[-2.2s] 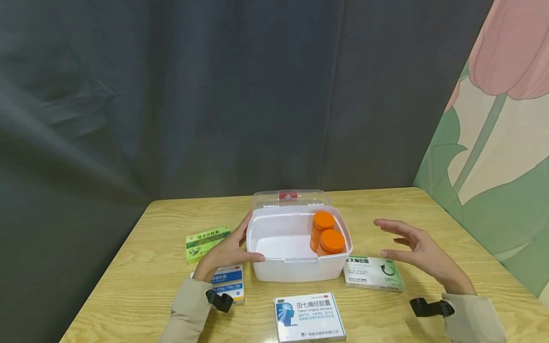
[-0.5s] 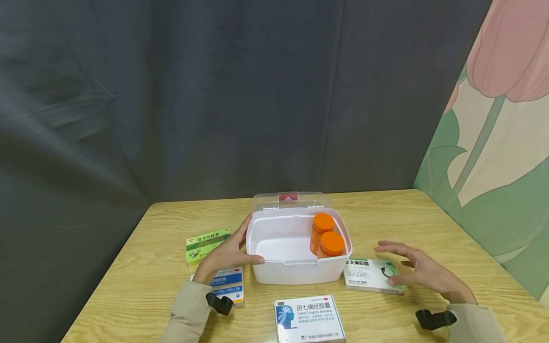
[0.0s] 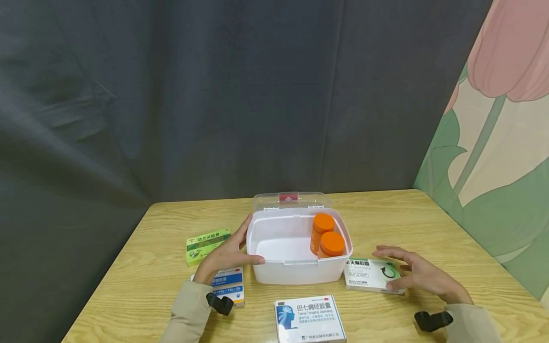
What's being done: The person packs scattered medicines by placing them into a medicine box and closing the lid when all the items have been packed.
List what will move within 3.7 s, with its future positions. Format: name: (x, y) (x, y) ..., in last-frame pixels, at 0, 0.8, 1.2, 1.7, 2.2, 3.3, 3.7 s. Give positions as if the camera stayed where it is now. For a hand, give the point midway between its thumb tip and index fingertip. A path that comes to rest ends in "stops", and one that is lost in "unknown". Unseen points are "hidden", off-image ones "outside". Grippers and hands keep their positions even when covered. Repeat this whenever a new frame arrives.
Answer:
white and green medicine carton: (375, 275) (375, 275) (374, 275) (374, 275) (373, 270) (376, 262) (380, 257)
right hand: (386, 268) (384, 272) (385, 276) (388, 277) (388, 270) (394, 262) (399, 258)

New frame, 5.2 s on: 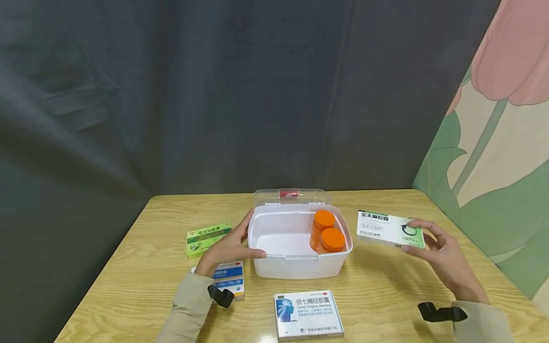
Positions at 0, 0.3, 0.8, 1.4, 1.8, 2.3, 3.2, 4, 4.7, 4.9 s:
white and green medicine carton: (390, 230) (384, 225) (373, 223) (367, 222) (354, 224) (339, 225) (310, 226) (296, 226) (290, 229) (288, 232)
right hand: (411, 237) (405, 232) (396, 227) (393, 223) (380, 224) (363, 225) (333, 223) (319, 224) (312, 226) (309, 228)

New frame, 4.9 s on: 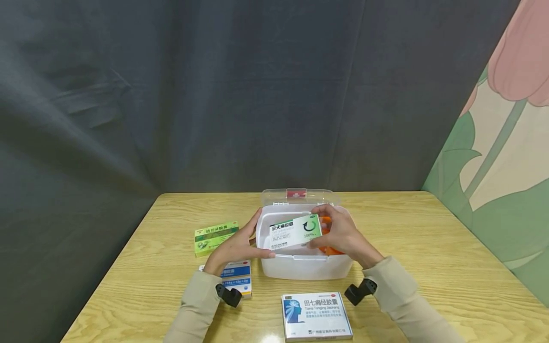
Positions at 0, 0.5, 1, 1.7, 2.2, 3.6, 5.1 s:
white and green medicine carton: (295, 232) (289, 237) (285, 240) (285, 243) (285, 246) (287, 250) (287, 250)
right hand: (316, 229) (306, 234) (302, 237) (299, 240) (295, 242) (293, 237) (320, 228)

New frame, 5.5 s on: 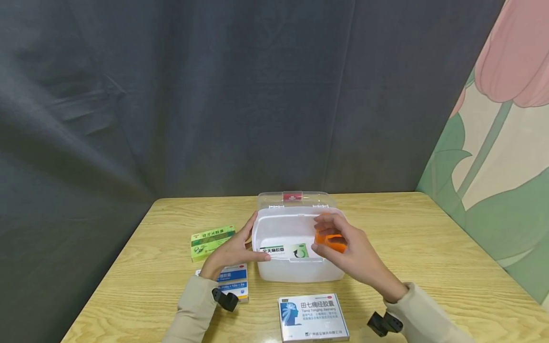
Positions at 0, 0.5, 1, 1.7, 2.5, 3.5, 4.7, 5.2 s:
right hand: (320, 234) (326, 246) (329, 258) (330, 270) (336, 284) (338, 299) (333, 318) (332, 319)

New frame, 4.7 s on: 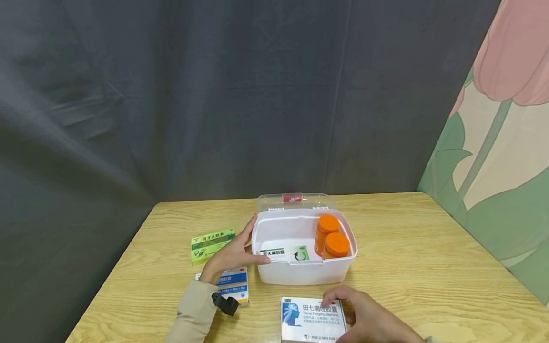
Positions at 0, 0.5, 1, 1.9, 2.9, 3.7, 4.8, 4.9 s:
white medicine carton with blue head picture: (314, 321) (314, 321) (313, 321) (313, 323) (312, 328) (309, 326) (312, 300) (313, 298)
right hand: (334, 321) (333, 321) (335, 321) (334, 319) (333, 321) (331, 319) (338, 301) (339, 298)

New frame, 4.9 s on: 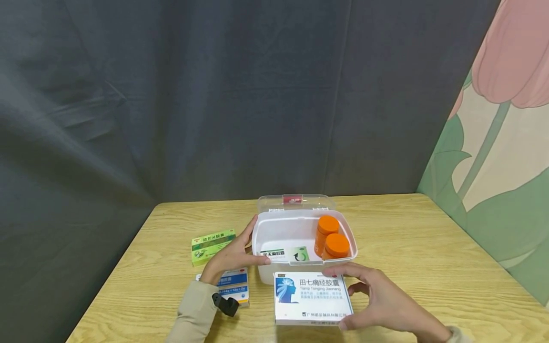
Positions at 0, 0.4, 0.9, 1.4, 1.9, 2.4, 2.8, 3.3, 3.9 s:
white medicine carton with blue head picture: (313, 298) (315, 286) (314, 275) (312, 270) (308, 262) (307, 255) (306, 251) (305, 248) (301, 243)
right hand: (339, 298) (340, 287) (338, 278) (337, 274) (332, 266) (330, 261) (330, 257) (329, 253) (324, 249)

